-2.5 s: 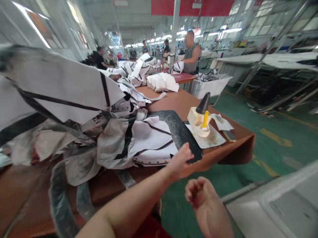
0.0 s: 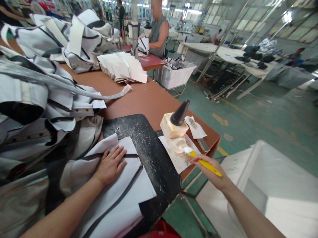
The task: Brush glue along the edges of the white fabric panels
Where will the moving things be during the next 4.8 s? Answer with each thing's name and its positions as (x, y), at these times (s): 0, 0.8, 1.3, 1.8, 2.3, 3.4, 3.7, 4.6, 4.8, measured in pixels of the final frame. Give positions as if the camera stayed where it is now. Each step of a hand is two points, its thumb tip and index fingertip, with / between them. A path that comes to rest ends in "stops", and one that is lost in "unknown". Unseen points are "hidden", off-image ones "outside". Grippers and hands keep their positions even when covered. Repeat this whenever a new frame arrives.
yellow-handled glue brush: (204, 163) (209, 163) (211, 166) (207, 166) (208, 162) (142, 140) (139, 138) (148, 158) (155, 170)
white fabric bag panel with black trim: (110, 185) (108, 194) stops
left hand: (125, 162)/(127, 152) (125, 162)/(126, 152) (124, 162)/(125, 152) (124, 162)/(125, 152) (124, 162)/(125, 152) (117, 159)/(120, 153) (115, 159)/(118, 154) (117, 161)/(120, 157) (117, 161)/(120, 157)
right hand: (194, 163)/(192, 161) (201, 161)/(199, 156) (200, 162)/(200, 163) (199, 163)/(196, 158) (198, 161)/(196, 155) (128, 139)/(131, 144) (126, 139)/(128, 144) (131, 160)/(134, 165) (135, 172)/(139, 179)

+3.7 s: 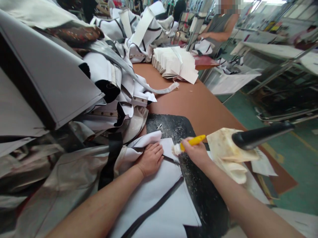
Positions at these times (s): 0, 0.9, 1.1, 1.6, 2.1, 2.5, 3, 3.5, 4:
yellow-handled glue brush: (189, 143) (198, 173) (205, 193) (213, 193) outside (210, 190) (235, 188) (284, 188) (216, 167)
white fabric bag panel with black trim: (150, 192) (150, 192) (150, 192) (150, 192) (150, 192) (146, 188) (148, 190) (161, 158) (156, 198)
left hand: (163, 157)/(165, 152) (164, 160)/(166, 156) (165, 160)/(166, 156) (165, 160)/(166, 156) (165, 162)/(166, 159) (153, 144)/(152, 135) (155, 146)/(153, 140) outside/(214, 215) (179, 173)/(180, 158)
right hand: (184, 142)/(185, 148) (189, 169)/(190, 176) (192, 186)/(195, 196) (199, 186)/(199, 194) (222, 235)/outside (204, 184)/(201, 186) (223, 179)/(220, 180) (267, 177)/(255, 174) (208, 161)/(205, 166)

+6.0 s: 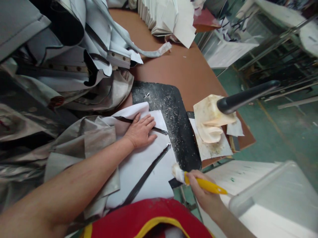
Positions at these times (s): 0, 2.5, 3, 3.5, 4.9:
yellow-handled glue brush: (199, 182) hidden hidden (255, 200) (265, 143)
white fabric bag panel with black trim: outside outside outside hidden (134, 131)

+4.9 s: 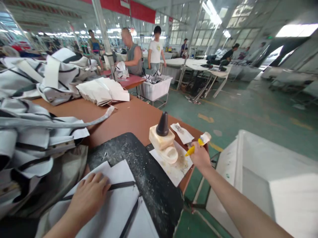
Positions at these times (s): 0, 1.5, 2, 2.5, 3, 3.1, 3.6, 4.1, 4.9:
yellow-handled glue brush: (198, 145) outside outside outside outside outside outside outside outside
flat scraper with glue-stained white scrap: (184, 136) outside outside outside outside outside outside outside outside
left hand: (107, 187)/(108, 182) outside outside outside outside outside outside outside outside
right hand: (189, 151)/(190, 148) outside outside outside outside outside outside outside outside

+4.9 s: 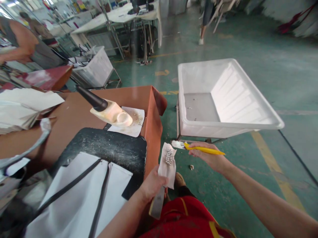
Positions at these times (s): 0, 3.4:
yellow-handled glue brush: (199, 149) (123, 140)
flat scraper with glue-stained white scrap: (164, 176) (114, 108)
left hand: (168, 181)/(168, 172) (84, 198)/(80, 185)
right hand: (193, 154)/(190, 152) (116, 137)/(129, 137)

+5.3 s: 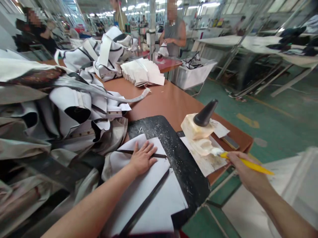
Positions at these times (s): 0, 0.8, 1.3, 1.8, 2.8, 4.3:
yellow-handled glue brush: (241, 161) (238, 165) (166, 177) (174, 157) (155, 128) (179, 180)
white fabric bag panel with black trim: (142, 185) (138, 182) (135, 177) (136, 176) (132, 177) (132, 177)
left hand: (155, 159)/(156, 149) (131, 151)/(130, 144) (134, 140)/(135, 135) (153, 155)/(154, 146) (149, 155)/(148, 147) (159, 196)/(160, 177)
right hand: (226, 154)/(224, 154) (223, 158)/(222, 155) (160, 181)/(159, 178) (166, 158)/(163, 152) (151, 127)/(152, 131) (171, 175)/(173, 183)

